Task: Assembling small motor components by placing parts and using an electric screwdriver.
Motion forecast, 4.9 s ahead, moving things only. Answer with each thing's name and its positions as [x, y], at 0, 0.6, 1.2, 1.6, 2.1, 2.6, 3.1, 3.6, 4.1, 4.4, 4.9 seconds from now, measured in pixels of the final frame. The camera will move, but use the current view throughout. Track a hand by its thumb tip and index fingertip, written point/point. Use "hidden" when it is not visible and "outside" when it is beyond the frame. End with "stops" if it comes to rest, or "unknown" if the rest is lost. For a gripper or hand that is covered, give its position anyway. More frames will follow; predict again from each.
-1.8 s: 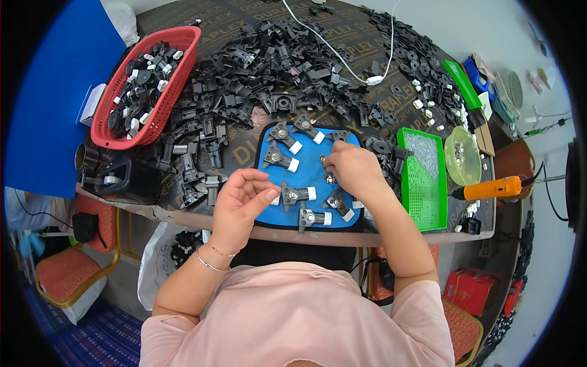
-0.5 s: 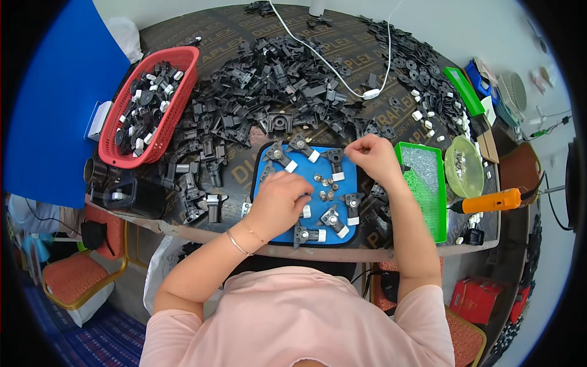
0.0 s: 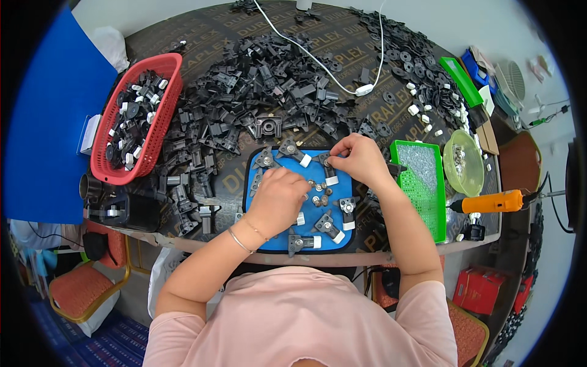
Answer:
black plastic disc: [389, 97] [389, 97] [389, 97] [389, 97] [388, 109] [332, 157] [338, 184] [332, 187] [333, 160] stops
left hand: [300, 198]/[306, 192] [293, 202]/[298, 193] [282, 203]/[281, 195] [268, 199]/[266, 190] [286, 197]/[285, 188] [317, 165]/[316, 154] [313, 184]/[321, 169] [323, 189]/[320, 180] [312, 179]/[308, 160] [311, 178]/[310, 158] [321, 174]/[319, 151]
right hand: [332, 162]/[337, 155] [352, 142]/[357, 130] [381, 141]/[386, 123] [387, 83]/[400, 75] [381, 115]/[391, 108] [333, 174]/[327, 161] [335, 202]/[336, 170] [326, 206]/[334, 178] [329, 176]/[334, 153] [328, 176]/[336, 150] [480, 200]/[502, 196]

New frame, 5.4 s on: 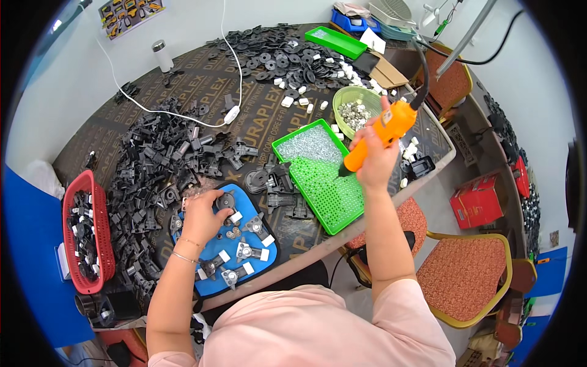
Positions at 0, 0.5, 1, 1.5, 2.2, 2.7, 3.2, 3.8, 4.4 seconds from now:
orange electric screwdriver: [381, 135] [364, 136] [365, 135] [280, 152] [240, 152] [365, 133] [378, 141] [372, 143] [385, 146]
black plastic disc: [258, 180] [258, 180] [258, 180] [258, 180] [258, 180] [258, 180] [260, 176] [246, 209] [253, 227]
left hand: [230, 213]/[222, 194] [229, 214]/[220, 195] [229, 213]/[221, 194] [235, 212]/[226, 194] [237, 213]/[229, 195] [236, 210]/[227, 189] [270, 189]/[262, 170] [257, 225]/[251, 198] [253, 237]/[262, 213]
right hand: [364, 129]/[383, 100] [336, 131]/[348, 125] [335, 134]/[346, 127] [237, 160]/[250, 141] [206, 168]/[210, 149] [339, 126]/[344, 108] [350, 136]/[363, 127] [344, 138]/[355, 130] [359, 136]/[368, 128]

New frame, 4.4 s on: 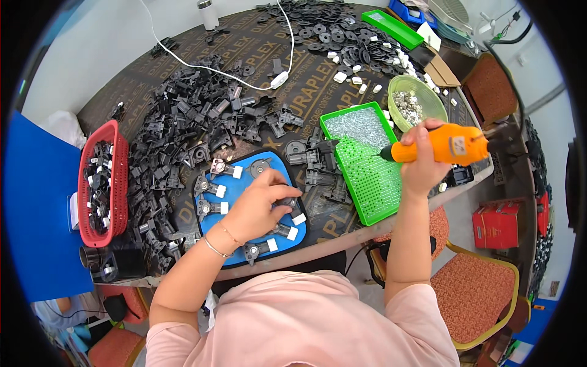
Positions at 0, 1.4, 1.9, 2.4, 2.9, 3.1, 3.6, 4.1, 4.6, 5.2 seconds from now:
orange electric screwdriver: [440, 146] [404, 173] [338, 173] [417, 140] [440, 152] [435, 150] [429, 147] [430, 147] [426, 169] [379, 196]
black plastic disc: [296, 150] [296, 150] [296, 150] [296, 150] [296, 145] [296, 144] [281, 180] [263, 212] [274, 226] [279, 229]
left hand: [285, 212]/[300, 189] [291, 216]/[292, 191] [294, 214]/[294, 191] [292, 216]/[291, 189] [291, 147]/[290, 141] [288, 140]/[289, 136] [275, 167]/[280, 165] [259, 202]/[264, 199] [275, 223]/[272, 210] [274, 241]/[290, 223]
right hand: [418, 129]/[429, 123] [361, 165]/[376, 149] [288, 182]/[299, 167] [369, 145]/[384, 122] [415, 141]/[427, 133] [408, 139]/[422, 132] [404, 136]/[417, 129] [407, 135]/[417, 129] [399, 158]/[411, 143] [336, 194]/[350, 172]

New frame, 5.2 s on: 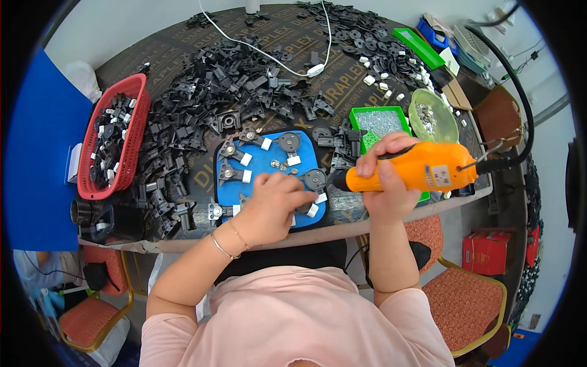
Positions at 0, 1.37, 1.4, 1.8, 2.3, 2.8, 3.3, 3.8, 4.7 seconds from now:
orange electric screwdriver: [415, 169] [419, 176] [417, 176] [399, 171] [358, 166] [346, 168] [442, 158] [452, 165] [464, 172]
left hand: [292, 217]/[312, 200] [283, 213]/[301, 194] [283, 212]/[301, 193] [286, 213]/[299, 194] [288, 213]/[298, 193] [289, 210]/[297, 192] [290, 213]/[297, 191] [290, 214]/[299, 185] [275, 213]/[279, 184]
right hand: [379, 163]/[391, 146] [384, 170]/[397, 154] [381, 170]/[394, 153] [353, 170]/[368, 150] [307, 169]/[319, 154] [289, 180]/[298, 167] [410, 156]/[421, 137] [434, 150]/[445, 147] [451, 157]/[458, 150]

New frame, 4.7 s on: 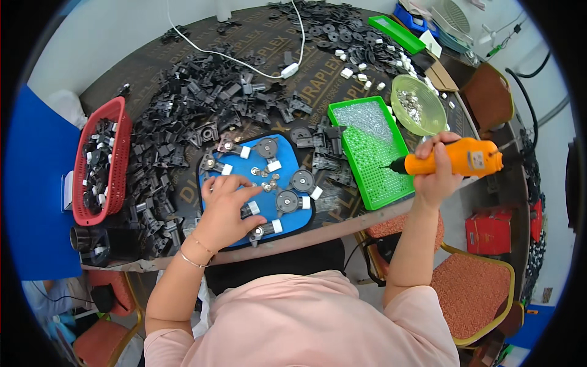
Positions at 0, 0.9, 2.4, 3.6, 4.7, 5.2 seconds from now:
orange electric screwdriver: [452, 159] [439, 157] [326, 199] [274, 207] [432, 156] [421, 143]
black plastic disc: [301, 137] [299, 136] [255, 231] [256, 236] [266, 228] [266, 228]
left hand: [261, 222]/[261, 193] [290, 148]/[297, 131] [265, 243]/[252, 218] [269, 241]/[256, 223] [265, 241]/[255, 220] [263, 240]/[252, 217]
right hand: [436, 145]/[443, 136] [421, 149]/[427, 137] [278, 216]/[287, 186] [228, 233]/[227, 218] [389, 146]/[410, 123] [395, 129]/[407, 125]

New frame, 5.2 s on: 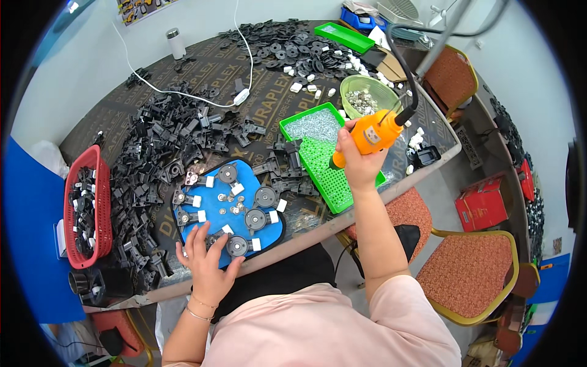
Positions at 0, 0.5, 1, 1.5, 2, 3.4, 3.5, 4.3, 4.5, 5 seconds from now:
orange electric screwdriver: [371, 137] [369, 136] [396, 136] [408, 145] [400, 141] [386, 149] [385, 149] [407, 169] [410, 172] [387, 177]
handful of black plastic discs: hidden hidden hidden hidden [310, 61] [245, 222] [248, 222] [306, 215] [313, 214] [297, 221]
left hand: [241, 261]/[226, 241] [241, 260]/[227, 240] [248, 230]/[236, 208] [297, 85]/[298, 74] [309, 80]/[311, 79] [229, 245]/[242, 234] [237, 245]/[250, 234] [293, 241]/[302, 214] [313, 230]/[310, 208] [265, 253]/[250, 232]
right hand: [341, 130]/[353, 123] [338, 133]/[350, 125] [370, 132]/[380, 118] [389, 149]/[393, 134] [377, 146]/[380, 132] [370, 148]/[371, 127] [370, 148]/[371, 127] [386, 169]/[391, 146] [387, 172]/[393, 148] [380, 180]/[376, 148]

